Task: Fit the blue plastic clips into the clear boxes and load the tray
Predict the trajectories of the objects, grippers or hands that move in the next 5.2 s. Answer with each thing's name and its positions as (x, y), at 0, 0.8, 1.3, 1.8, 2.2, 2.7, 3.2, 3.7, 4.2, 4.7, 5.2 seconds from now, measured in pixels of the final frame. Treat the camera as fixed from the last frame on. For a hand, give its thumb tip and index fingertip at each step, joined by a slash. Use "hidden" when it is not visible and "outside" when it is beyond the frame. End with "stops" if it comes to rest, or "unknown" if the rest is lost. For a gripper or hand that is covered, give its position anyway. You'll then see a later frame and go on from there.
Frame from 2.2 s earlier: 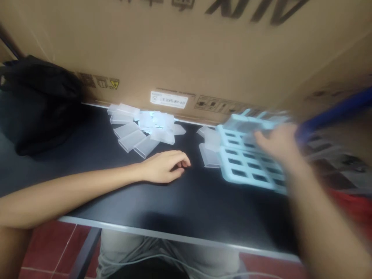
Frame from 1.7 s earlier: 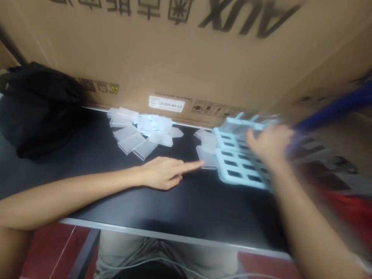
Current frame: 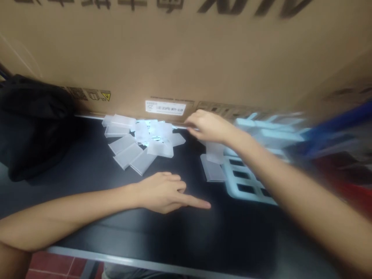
clear plastic box: (178, 139) (178, 139) (178, 139) (182, 141) (179, 142) (183, 179) (182, 226) (185, 212) (183, 195) (178, 181) (179, 181)
light blue plastic stick: hidden (177, 121) (197, 125) (177, 130) hidden hidden hidden hidden hidden hidden hidden
light blue slotted lid: hidden hidden hidden hidden hidden hidden hidden (172, 125) (181, 126) (184, 177) (185, 180)
left hand: (184, 202)/(204, 197) (183, 202)/(193, 197) (184, 200)/(191, 196) (184, 201)/(191, 197) (185, 199)/(192, 193) (185, 190)/(185, 163) (179, 231)/(191, 212) (185, 214)/(191, 213) (185, 198)/(202, 187) (185, 197)/(190, 173) (180, 192)/(186, 186)
right hand: (189, 128)/(187, 128) (189, 122)/(187, 124) (194, 113)/(192, 114) (181, 146)/(179, 136) (184, 150)/(178, 139) (191, 181)/(187, 179) unknown

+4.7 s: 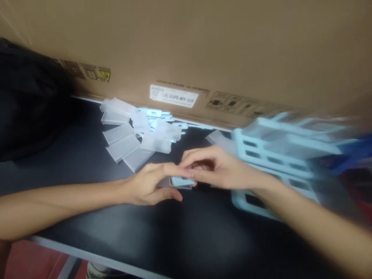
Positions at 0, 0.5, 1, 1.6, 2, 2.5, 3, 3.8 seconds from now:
clear plastic box: (174, 184) (176, 185) (176, 199) (169, 204) (179, 193) (182, 191) (179, 208) (276, 148)
light blue slotted lid: (183, 181) (183, 185) (182, 202) (185, 208) (188, 190) (189, 182) (185, 188) (283, 134)
light blue plastic stick: hidden hidden (189, 123) (191, 114) (248, 226) (203, 198) (188, 183) (304, 127)
left hand: (181, 204)/(190, 177) (176, 197)/(183, 192) (179, 216)/(184, 219) (177, 214)/(180, 213) (175, 202)/(187, 214) (173, 198)/(195, 210) (178, 212)/(176, 193) (180, 207)/(187, 198)
right hand: (186, 180)/(178, 179) (186, 160)/(194, 164) (198, 128)/(190, 121) (199, 120)/(193, 121) (227, 206)/(247, 205) (192, 195)/(196, 176) (174, 206)/(167, 170) (262, 137)/(280, 136)

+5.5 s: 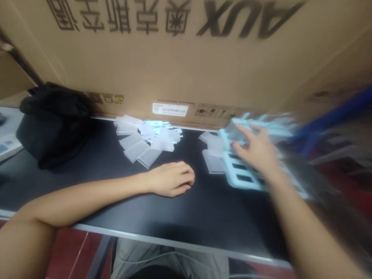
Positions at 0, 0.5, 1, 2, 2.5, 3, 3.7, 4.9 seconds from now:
clear plastic box: (215, 145) (215, 145) (215, 145) (215, 145) (215, 145) (215, 145) (225, 138) (179, 161)
light blue slotted lid: hidden hidden hidden hidden (183, 128) (229, 128) hidden (202, 157)
left hand: (189, 187)/(189, 185) (187, 186)/(202, 179) (185, 184)/(208, 186) (183, 185)/(208, 190) (185, 184)/(210, 176) (183, 185)/(207, 191) (185, 184)/(209, 187) (187, 171)/(177, 163)

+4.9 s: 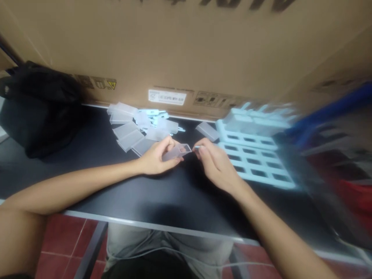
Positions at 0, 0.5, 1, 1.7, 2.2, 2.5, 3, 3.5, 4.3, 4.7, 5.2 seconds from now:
clear plastic box: (174, 152) (176, 154) (176, 156) (175, 162) (177, 165) (175, 164) (172, 161) (175, 163) (176, 159) (179, 160) (183, 160)
light blue slotted lid: (197, 147) (186, 148) (182, 152) (183, 161) (185, 163) (185, 163) (182, 160) (186, 163) (185, 159) (184, 158) (188, 155)
light blue plastic stick: hidden hidden hidden hidden hidden (176, 119) (179, 119) (199, 139) (214, 145) (210, 145) (208, 147)
left hand: (181, 161)/(171, 154) (185, 162)/(177, 150) (183, 160)/(193, 146) (186, 168)/(185, 163) (186, 170)/(188, 166) (184, 174)/(190, 157) (185, 172)/(181, 165) (184, 172)/(187, 163) (180, 172)/(186, 154) (185, 172)/(180, 156) (182, 168)/(182, 156)
right hand: (196, 149)/(194, 154) (186, 151)/(177, 149) (171, 164)/(169, 139) (174, 117)/(165, 117) (171, 118)/(168, 117) (182, 128)/(176, 125) (190, 126)/(184, 126) (188, 149)/(191, 144) (193, 152)/(202, 133) (190, 149)/(205, 119) (200, 145)/(205, 128)

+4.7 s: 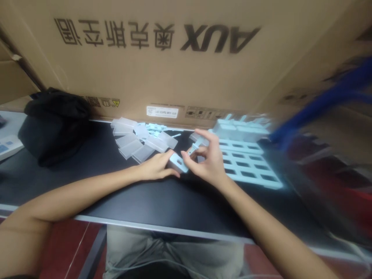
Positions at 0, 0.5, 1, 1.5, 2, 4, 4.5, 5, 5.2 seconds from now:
clear plastic box: (175, 165) (179, 165) (180, 167) (173, 158) (250, 123) (261, 142) (261, 142) hidden hidden
light blue slotted lid: (179, 162) (182, 159) (182, 162) (173, 151) (257, 113) (265, 136) stops
light blue plastic stick: (195, 146) (194, 147) (193, 153) (176, 144) (271, 105) (272, 131) stops
left hand: (181, 176)/(177, 162) (179, 172)/(178, 162) (181, 175)/(177, 168) (177, 166)/(172, 157) (176, 166)/(179, 156) (176, 174)/(179, 174) (177, 174)/(180, 177) (179, 175)/(181, 177) (181, 178)/(180, 179)
right hand: (183, 152)/(193, 128) (191, 149)/(194, 135) (187, 156)/(185, 143) (169, 164)/(175, 139) (235, 128)/(255, 113) (249, 146)/(275, 133) (248, 164)/(254, 161) (238, 148)/(245, 149) (209, 145)/(213, 145)

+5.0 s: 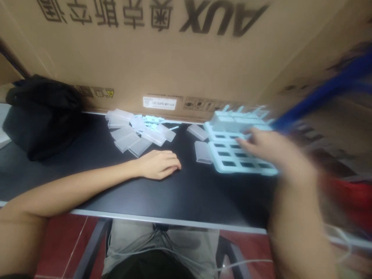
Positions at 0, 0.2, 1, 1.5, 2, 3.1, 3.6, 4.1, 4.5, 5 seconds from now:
clear plastic box: (167, 133) (167, 133) (167, 133) (167, 133) (167, 119) (164, 121) (169, 124) (187, 139) (185, 141) (177, 144)
light blue slotted lid: hidden hidden hidden hidden hidden (162, 131) (167, 132) (185, 150) (183, 150) (172, 152)
left hand: (176, 168)/(178, 170) (178, 170)/(178, 172) (179, 171)/(178, 172) (176, 170)/(178, 171) (174, 167)/(174, 165) (174, 167)/(173, 164) (174, 167)/(174, 164) (174, 163)/(173, 158) stops
right hand: (236, 140)/(242, 140) (207, 137)/(210, 137) (181, 128)/(177, 124) (173, 130)/(175, 129) (164, 125)/(175, 121) (164, 126)/(168, 121) (168, 131)/(168, 128) (185, 146)/(188, 140) (186, 148)/(186, 143) (179, 152)/(180, 146)

